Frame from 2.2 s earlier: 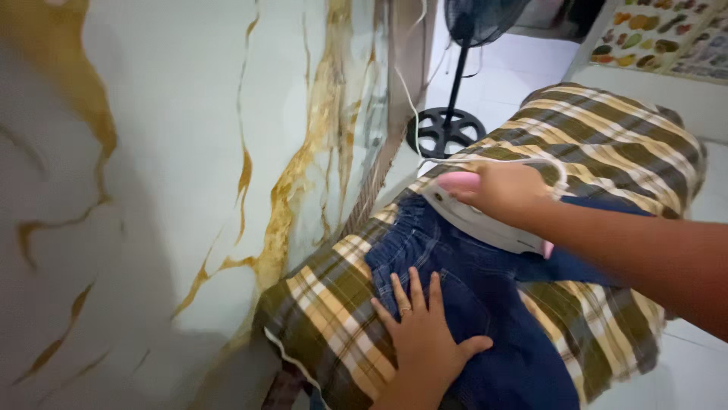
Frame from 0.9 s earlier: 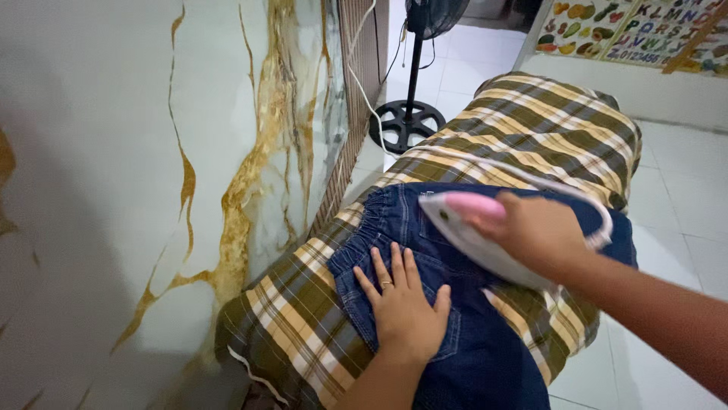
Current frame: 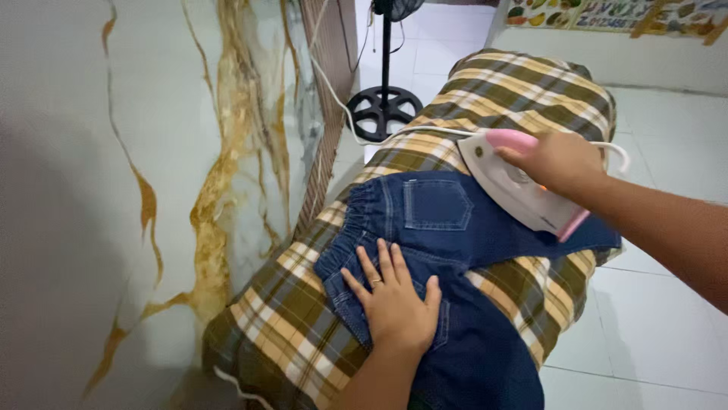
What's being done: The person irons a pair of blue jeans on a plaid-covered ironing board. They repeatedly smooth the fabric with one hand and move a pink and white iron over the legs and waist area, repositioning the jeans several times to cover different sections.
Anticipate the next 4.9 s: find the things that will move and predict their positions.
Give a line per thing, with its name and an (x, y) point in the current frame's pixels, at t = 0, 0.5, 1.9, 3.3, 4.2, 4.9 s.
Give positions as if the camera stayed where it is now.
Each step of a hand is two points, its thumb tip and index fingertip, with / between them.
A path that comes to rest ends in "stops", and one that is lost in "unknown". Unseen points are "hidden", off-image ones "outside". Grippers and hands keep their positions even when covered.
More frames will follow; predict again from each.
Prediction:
pink and white iron: (526, 182) (536, 238) (362, 219) (538, 129) stops
blue jeans: (441, 260) (441, 260) (441, 260) (420, 267) outside (503, 185)
left hand: (433, 279)/(390, 246) (430, 284)/(383, 249) (300, 268)/(276, 274) (348, 235)/(312, 237) (688, 278)/(609, 195) (323, 64)/(269, 52)
right hand: (499, 155)/(537, 167) (509, 207)/(538, 224) (321, 214)/(353, 198) (478, 170)/(483, 172) outside outside/(662, 98)

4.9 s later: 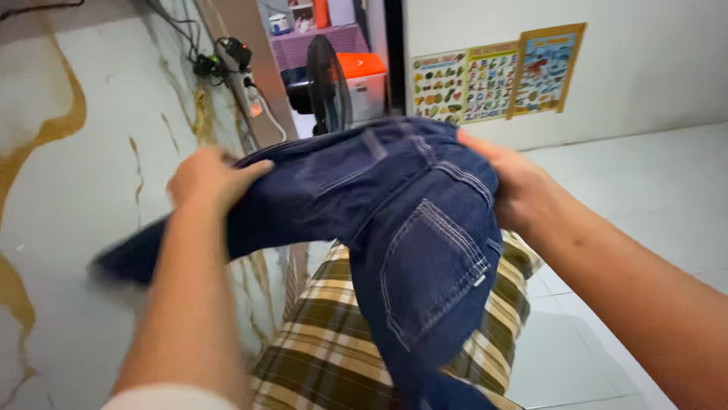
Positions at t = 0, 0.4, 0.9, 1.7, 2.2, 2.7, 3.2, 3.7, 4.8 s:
pink and white iron: (424, 184) (424, 184) (424, 184) (436, 181) (421, 262) (405, 265) (348, 271) (362, 278) (406, 261)
blue jeans: (387, 216) (399, 301) (392, 292) (391, 290) (369, 317) stops
left hand: (266, 171)/(233, 171) (370, 306)/(327, 314) (353, 285)/(371, 293) (435, 303)/(414, 286) (467, 380)/(447, 338) (460, 381)/(454, 354) (465, 380)/(462, 364) (468, 375)/(469, 362) (397, 315)/(358, 295)
right hand: (460, 138)/(439, 155) (459, 287)/(464, 303) (386, 264)/(387, 241) (422, 205)/(430, 195) (407, 256)/(443, 255) (377, 261)/(415, 259) (316, 271)/(347, 258) (337, 271)/(372, 266) (377, 259)/(417, 258)

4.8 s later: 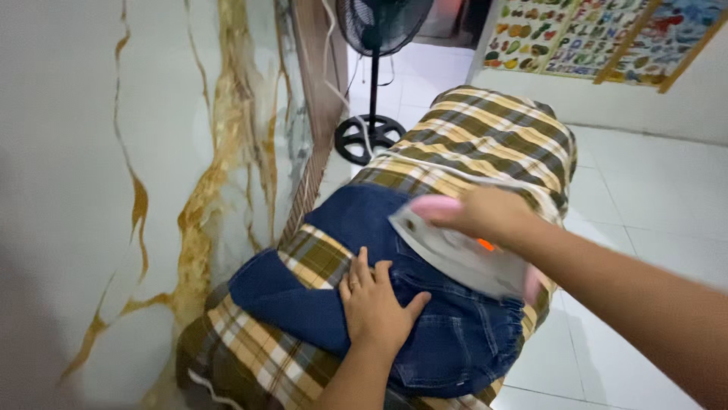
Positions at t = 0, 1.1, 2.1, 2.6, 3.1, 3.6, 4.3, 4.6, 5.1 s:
pink and white iron: (466, 245) (486, 251) (486, 302) (367, 216) (388, 246) (399, 248) (502, 111) (497, 157) (487, 159)
left hand: (429, 296)/(388, 259) (435, 300)/(393, 268) (398, 304)/(363, 274) (386, 304)/(358, 283) (379, 311)/(349, 290) (386, 310)/(355, 290) (388, 309)/(358, 291) (387, 310)/(356, 290) (393, 294)/(359, 279)
right hand: (424, 227)/(472, 239) (455, 223)/(492, 237) (470, 280)/(502, 285) (331, 200)/(367, 198) (363, 228)/(407, 232) (371, 234)/(421, 239) (466, 136)/(486, 132) (463, 186)/(477, 159) (467, 205)/(479, 206)

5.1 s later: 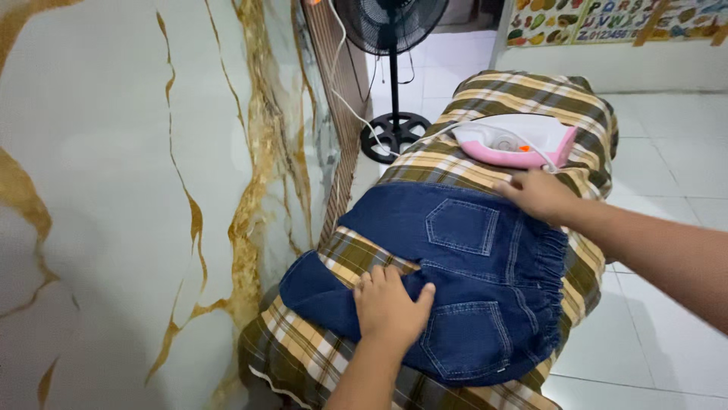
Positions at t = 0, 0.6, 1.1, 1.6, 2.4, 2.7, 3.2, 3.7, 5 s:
pink and white iron: (514, 141) (514, 141) (518, 139) (547, 161) (525, 268) (530, 252) (497, 223) (421, 212) (453, 242)
blue jeans: (438, 273) (529, 299) (497, 284) (490, 277) (468, 292) (474, 294) (484, 292) stops
left hand: (429, 287)/(395, 275) (527, 355)/(498, 329) (382, 213)/(367, 213) (366, 203)/(362, 210) (366, 205)/(358, 205) (384, 185)/(371, 196) (374, 186)/(377, 182) (313, 215)/(312, 211) (431, 282)/(387, 255)
right hand: (497, 192)/(510, 191) (624, 278)/(642, 268) (482, 170)/(482, 152) (529, 138)/(557, 154) (512, 246)/(541, 257) (526, 246)/(561, 253) (474, 217)/(505, 223) (390, 203)/(428, 208) (427, 224)/(470, 226)

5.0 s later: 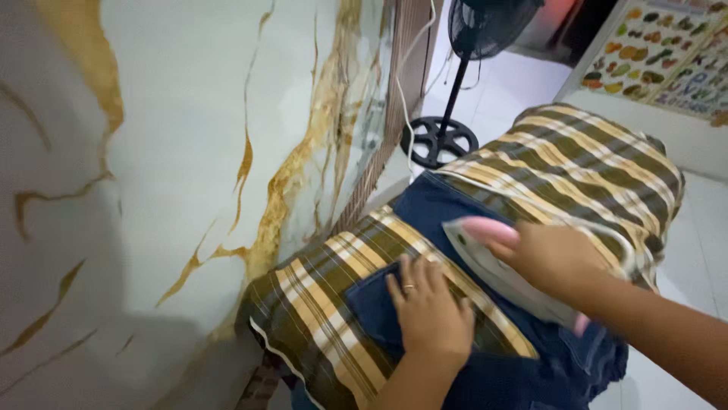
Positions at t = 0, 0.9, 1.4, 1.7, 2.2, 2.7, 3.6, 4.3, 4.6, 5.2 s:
pink and white iron: (514, 271) (525, 270) (481, 206) (590, 304) (627, 168) (595, 195) (618, 156) (598, 166) stops
blue jeans: (500, 319) (500, 319) (500, 319) (500, 319) (500, 319) (500, 319) (500, 319) (500, 319) (525, 338) outside
left hand: (472, 303)/(433, 262) (493, 332)/(480, 285) (495, 338)/(482, 294) (499, 334)/(487, 295) (498, 335)/(487, 295) (496, 330)/(487, 290) (496, 328)/(486, 293) (492, 329)/(483, 288) (505, 337)/(487, 295) outside
right hand: (485, 244)/(526, 259) (497, 239)/(529, 265) (436, 184)/(475, 190) (570, 287)/(605, 301) (580, 183)/(617, 186) (551, 227)/(572, 200) (581, 175)/(593, 167) (590, 283)/(592, 291) (609, 337)/(611, 340) outside

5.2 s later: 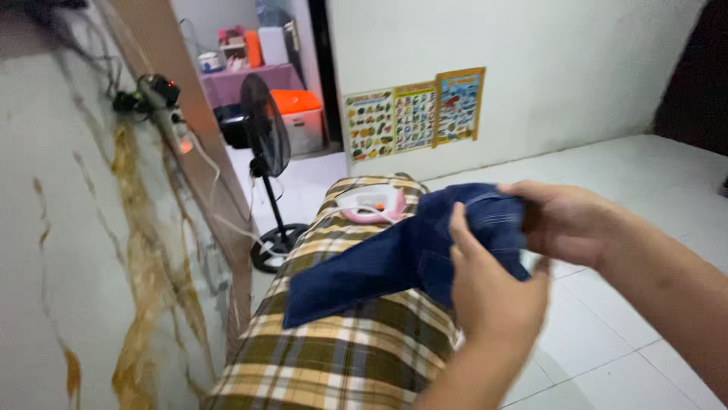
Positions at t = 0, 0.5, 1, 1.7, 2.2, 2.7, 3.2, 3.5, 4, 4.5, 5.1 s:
pink and white iron: (371, 205) (371, 205) (371, 205) (371, 205) (371, 205) (371, 205) (371, 205) (371, 205) (360, 195) (356, 200) (368, 248)
blue jeans: (438, 248) (629, 250) (615, 271) (556, 304) (536, 282) (484, 241) (330, 295) (319, 299) (316, 288) (326, 291) (326, 291)
left hand: (545, 264)/(456, 212) (607, 172)/(558, 143) (569, 222)/(540, 203) (532, 247)/(502, 230) (520, 237)/(492, 222) (440, 264)/(429, 242) (248, 282)/(219, 291) (271, 324)/(243, 363) (249, 330)/(225, 362) (319, 324)/(281, 309) (340, 328)/(280, 315)
right hand: (508, 184)/(496, 199) (606, 91)/(614, 90) (656, 21)/(646, 16) (640, 66)/(635, 43) (602, 116)/(601, 86) (481, 179)/(477, 177) (326, 242)/(329, 230) (342, 269)/(343, 250) (350, 225)/(350, 204) (341, 199)/(342, 195) (340, 226)/(360, 238)

